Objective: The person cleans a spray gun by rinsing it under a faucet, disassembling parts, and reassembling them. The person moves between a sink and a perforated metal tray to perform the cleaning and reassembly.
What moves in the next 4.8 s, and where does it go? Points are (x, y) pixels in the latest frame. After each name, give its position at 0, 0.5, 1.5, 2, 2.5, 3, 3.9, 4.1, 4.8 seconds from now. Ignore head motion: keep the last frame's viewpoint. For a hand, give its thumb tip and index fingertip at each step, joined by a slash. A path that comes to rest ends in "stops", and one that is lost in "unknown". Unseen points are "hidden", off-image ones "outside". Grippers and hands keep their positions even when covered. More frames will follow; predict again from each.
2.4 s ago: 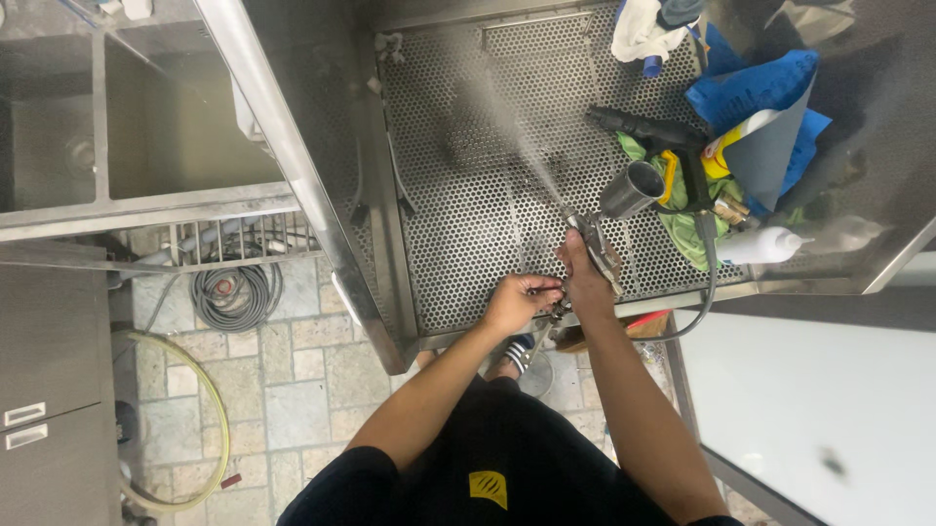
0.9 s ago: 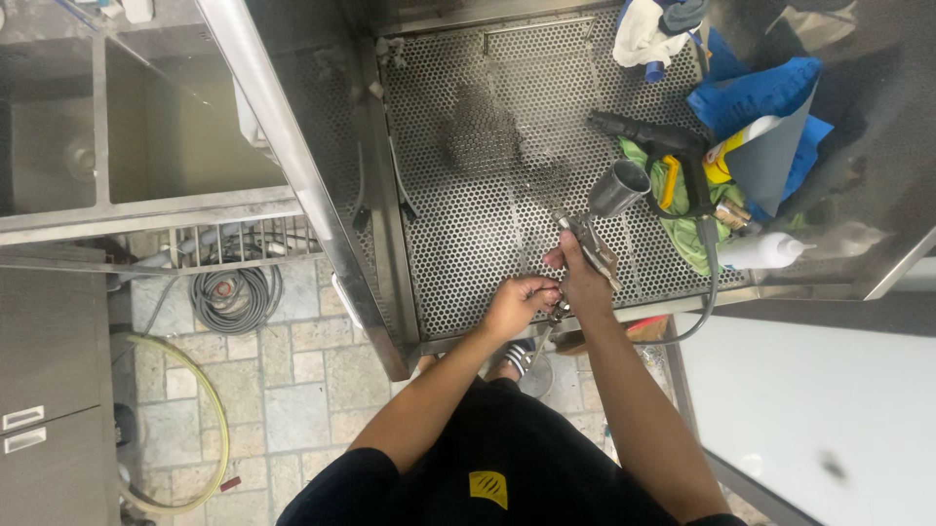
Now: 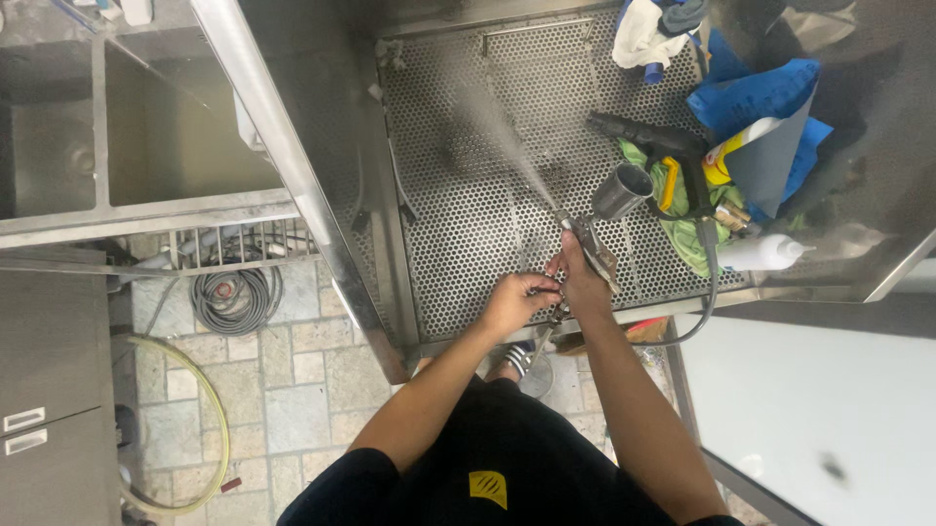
metal spray gun with cup: (591, 235) (591, 235) (595, 241) (595, 245) (596, 248) (595, 252) (576, 254) (577, 253) (585, 238)
left hand: (555, 297)/(557, 288) (554, 294)/(559, 290) (555, 301)/(559, 293) (558, 307)/(562, 301) (558, 310)/(563, 306) (557, 310)/(565, 308) (555, 314)/(560, 305) (552, 313)/(559, 308) (558, 300)/(561, 297)
right hand: (565, 234)/(558, 240) (566, 237)/(559, 240) (571, 241)/(567, 265) (573, 245)/(568, 269) (575, 249)/(576, 279) (576, 251)/(573, 281) (556, 262)/(547, 278) (560, 261)/(551, 280) (564, 247)/(555, 269)

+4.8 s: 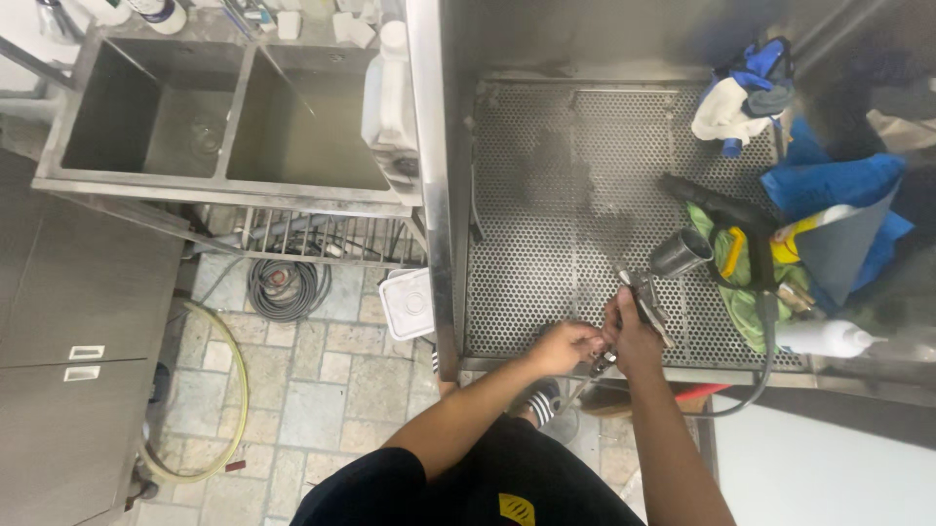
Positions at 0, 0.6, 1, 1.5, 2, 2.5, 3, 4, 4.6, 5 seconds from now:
metal spray gun with cup: (646, 288) (644, 282) (640, 286) (640, 288) (635, 289) (587, 282) (591, 280) (583, 277) (586, 275) (577, 280)
left hand: (608, 343)/(612, 342) (606, 338)/(611, 334) (602, 344)/(609, 337) (603, 343)/(609, 343) (598, 343)/(604, 336) (527, 293)/(538, 292) (566, 332)/(576, 327) (572, 345)/(579, 334) (565, 337)/(571, 324) (569, 343)/(576, 333)
right hand: (624, 292)/(611, 312) (628, 286)/(618, 315) (622, 288)/(610, 315) (624, 292)/(607, 318) (613, 292)/(606, 303) (568, 294)/(568, 286) (585, 287)/(572, 307) (577, 286)/(572, 310) (565, 284)/(562, 289) (561, 291)/(556, 307)

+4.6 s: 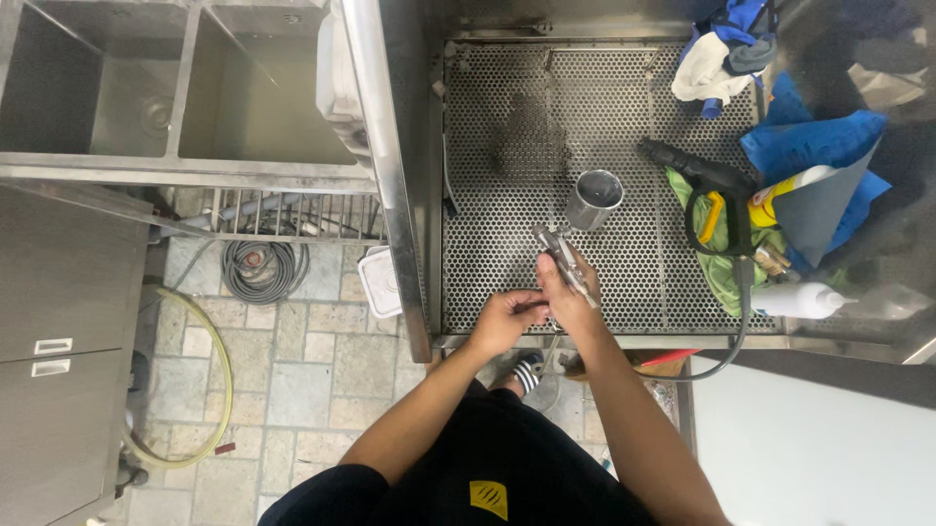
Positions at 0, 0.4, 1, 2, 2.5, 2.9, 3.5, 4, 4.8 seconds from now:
metal spray gun with cup: (565, 250) (556, 255) (562, 259) (571, 253) (556, 248) (523, 248) (545, 232) (552, 232) (534, 240)
left hand: (546, 312)/(551, 299) (549, 319)/(556, 308) (549, 321)/(553, 304) (579, 320)/(598, 314) (575, 309)/(593, 299) (556, 300)/(578, 285) (604, 282)/(613, 264) (618, 284)/(619, 270) (603, 288)/(599, 270)
right hand: (543, 260)/(541, 265) (540, 267)/(536, 283) (546, 272)/(550, 291) (548, 280)/(553, 268) (541, 294)/(547, 271) (529, 295)/(529, 273) (539, 271)/(528, 258) (540, 266)/(528, 252) (526, 267)/(517, 257)

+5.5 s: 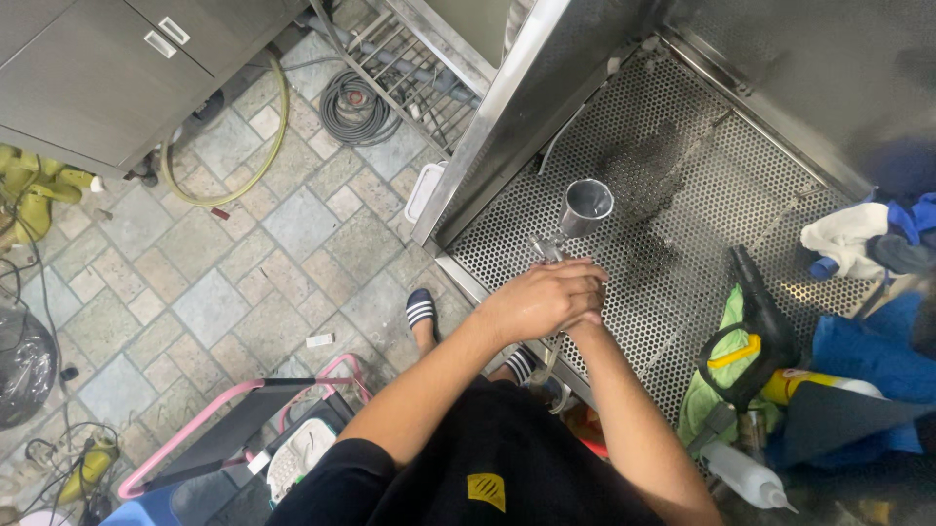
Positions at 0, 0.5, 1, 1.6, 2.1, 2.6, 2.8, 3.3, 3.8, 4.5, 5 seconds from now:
metal spray gun with cup: (560, 247) (562, 244) (567, 241) (551, 246) (550, 248) (565, 244) (587, 245) (556, 257) (564, 256) (581, 263) (578, 261)
left hand: (589, 320)/(599, 303) (583, 313)/(594, 299) (577, 308)/(593, 300) (580, 312)/(591, 298) (571, 308)/(582, 305) (575, 309)/(587, 308) (570, 315)/(571, 282) (529, 300)/(542, 300) (543, 318)/(549, 309) stops
right hand: (542, 265)/(554, 261) (537, 268)/(535, 255) (542, 260)/(541, 256) (533, 266)/(532, 264) (525, 275)/(536, 278) (540, 251)/(545, 259) (550, 251)/(549, 255) (532, 265)/(530, 271) (551, 261)/(549, 290) (567, 264)/(551, 277) (564, 264)/(550, 281)

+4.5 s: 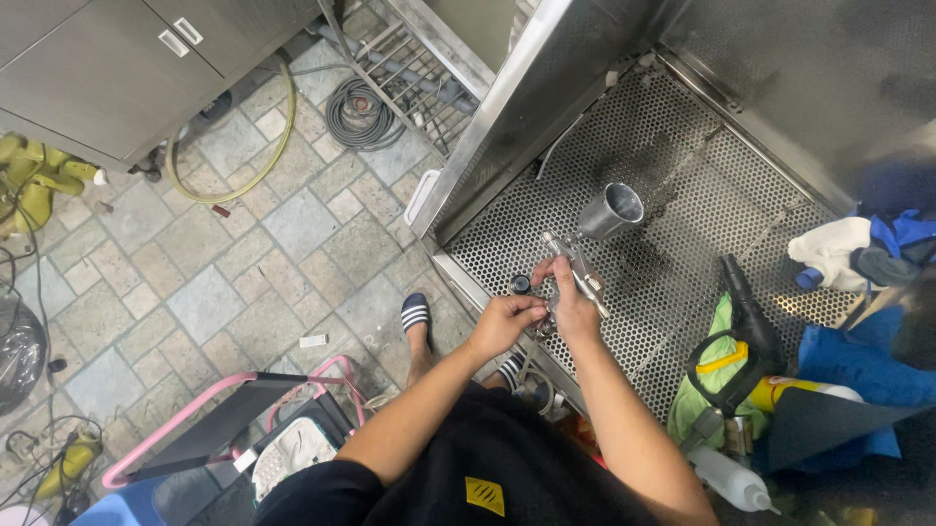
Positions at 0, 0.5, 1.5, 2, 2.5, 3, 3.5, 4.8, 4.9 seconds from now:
metal spray gun with cup: (575, 259) (572, 257) (579, 264) (592, 280) (624, 336) (571, 352) (578, 342) (585, 309) (586, 308)
left hand: (542, 310)/(546, 306) (543, 311)/(544, 302) (542, 316)/(545, 311) (561, 339)/(563, 336) (562, 343)/(559, 336) (524, 351)/(516, 366) (528, 358)/(540, 380) (554, 335)/(567, 358) (555, 335)/(566, 354)
right hand: (561, 259)/(545, 272) (559, 259)/(544, 276) (561, 263)/(542, 282) (571, 293)/(567, 304) (580, 321)/(590, 327) (557, 348)/(562, 341) (547, 334)/(572, 326) (562, 308)/(573, 301) (563, 305)/(573, 298)

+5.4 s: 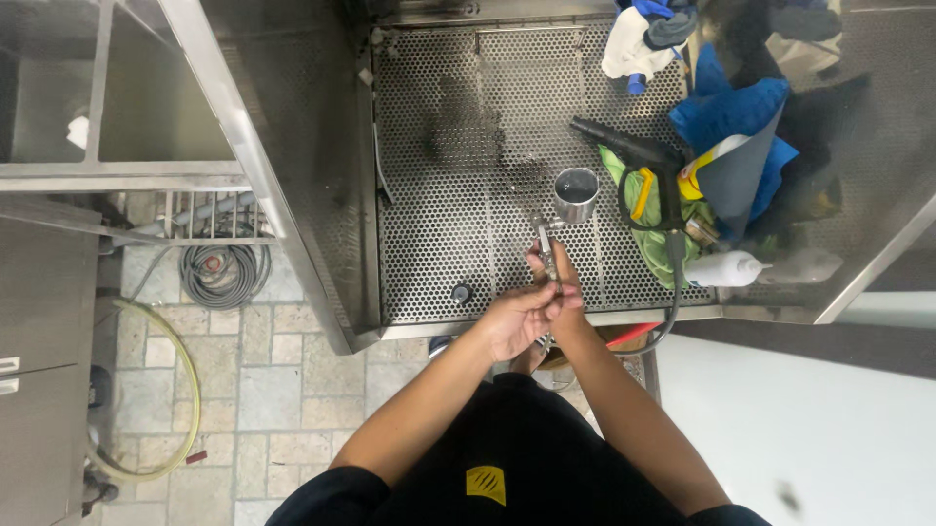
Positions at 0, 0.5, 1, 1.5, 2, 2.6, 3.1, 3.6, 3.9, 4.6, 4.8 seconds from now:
left hand: (549, 283)/(570, 291) (549, 287)/(555, 297) (558, 286)/(578, 304) (563, 302)/(550, 297) (584, 291)/(602, 278) (596, 310)/(609, 292) (590, 298)/(602, 281) (593, 312)/(603, 291) (593, 306)/(600, 296) (595, 305)/(603, 293) (590, 293)/(603, 285)
right hand: (531, 257)/(534, 247) (530, 270)/(535, 251) (541, 274)/(552, 233) (527, 266)/(525, 249) (543, 270)/(547, 245) (543, 277)/(544, 252) (534, 289)/(540, 265) (540, 281)/(544, 251) (540, 281)/(544, 253) (542, 275)/(549, 245) (543, 271)/(557, 238)

